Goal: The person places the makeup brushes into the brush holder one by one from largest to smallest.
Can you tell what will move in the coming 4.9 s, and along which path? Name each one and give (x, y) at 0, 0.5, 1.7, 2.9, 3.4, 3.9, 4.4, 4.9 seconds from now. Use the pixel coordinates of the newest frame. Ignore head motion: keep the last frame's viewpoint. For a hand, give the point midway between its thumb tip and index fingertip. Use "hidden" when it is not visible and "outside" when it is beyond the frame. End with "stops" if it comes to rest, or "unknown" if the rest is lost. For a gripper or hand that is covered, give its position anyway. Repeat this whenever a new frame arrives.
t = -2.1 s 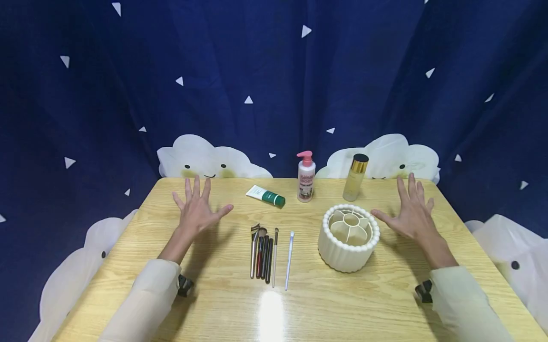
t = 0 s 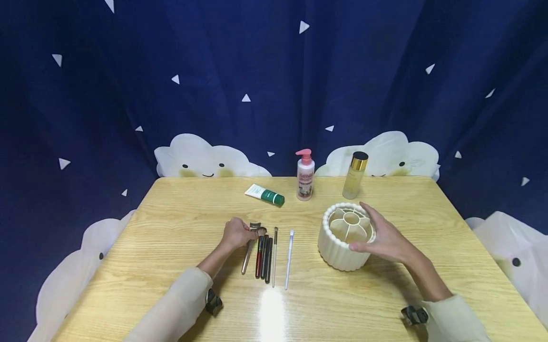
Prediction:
silver-handled wide makeup brush: (249, 249) (247, 243) (296, 199) (335, 188) (341, 201) stops
left hand: (257, 237) (252, 230) (300, 184) (334, 179) (340, 194) (340, 202) (338, 203) (319, 202)

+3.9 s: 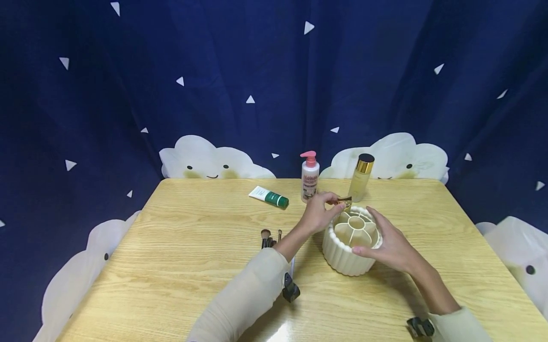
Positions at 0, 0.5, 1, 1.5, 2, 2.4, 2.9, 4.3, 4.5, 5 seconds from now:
red-handled powder brush: (265, 238) (265, 238) (265, 238) (265, 238) (265, 238) (263, 255) (261, 253) (277, 229) (285, 220) (305, 203)
left hand: (345, 205) (343, 206) (323, 205) (282, 211) (266, 237) (263, 247) (265, 244) (280, 215) (288, 209) (305, 191)

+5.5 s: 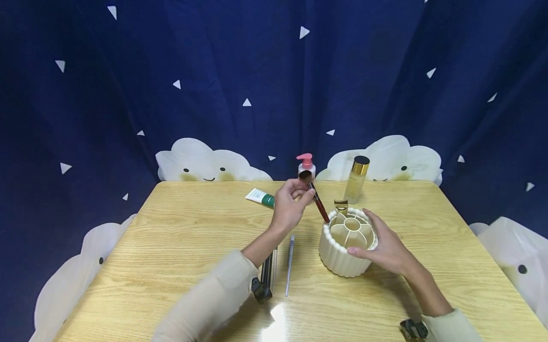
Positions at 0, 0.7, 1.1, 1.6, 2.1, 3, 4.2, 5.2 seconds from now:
red-handled powder brush: (317, 198) (326, 210) (331, 212) (332, 215) (334, 217) stops
black makeup brush: (265, 270) (265, 270) (265, 270) (265, 270) (265, 270) (265, 270) (264, 263) (260, 258)
left hand: (313, 189) (326, 204) (333, 212) (333, 220) (334, 221) (297, 218) (267, 251) (266, 247)

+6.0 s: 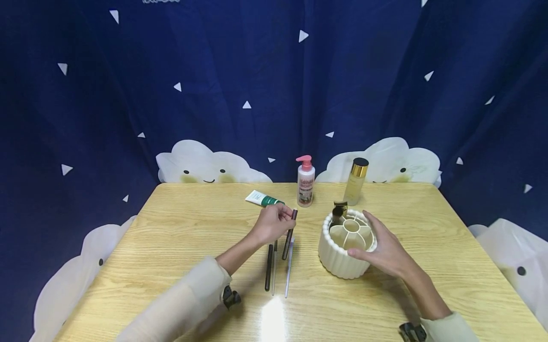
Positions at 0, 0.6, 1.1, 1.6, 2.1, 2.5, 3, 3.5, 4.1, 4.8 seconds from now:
black makeup brush: (289, 235) (309, 218) (321, 216) (328, 229) (331, 235) stops
left hand: (295, 219) (307, 204) (317, 203) (324, 213) (331, 224) (333, 231) (328, 229) (289, 223) (270, 248) (271, 256)

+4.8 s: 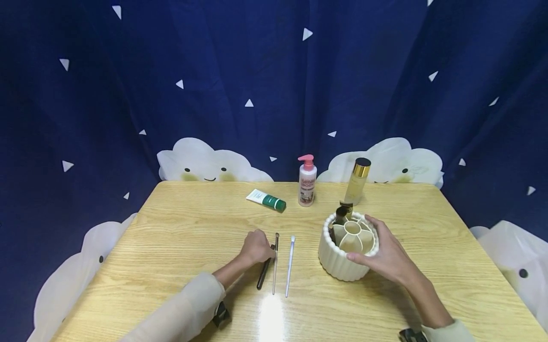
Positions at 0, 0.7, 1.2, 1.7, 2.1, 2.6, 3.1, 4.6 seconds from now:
black makeup brush: (265, 268) (265, 258) (279, 242) (305, 225) (315, 219) (326, 224) (330, 231) (332, 231)
left hand: (272, 255) (270, 244) (283, 223) (305, 209) (309, 201) (318, 206) (324, 216) (318, 227)

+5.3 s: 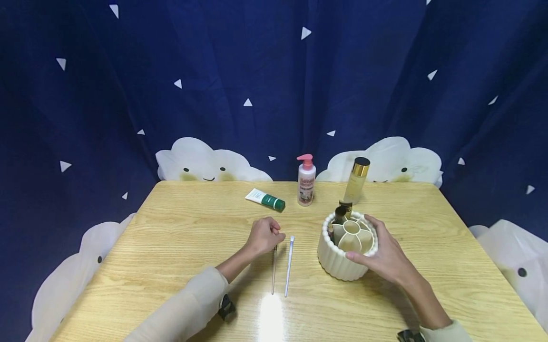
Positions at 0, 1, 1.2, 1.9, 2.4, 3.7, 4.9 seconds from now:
thin pink-handled makeup brush: (274, 263) (270, 263) (268, 263) (272, 256) (291, 244) (326, 219) (335, 231)
left hand: (284, 233) (275, 246) (274, 246) (281, 234) (297, 221) (317, 202) (332, 230)

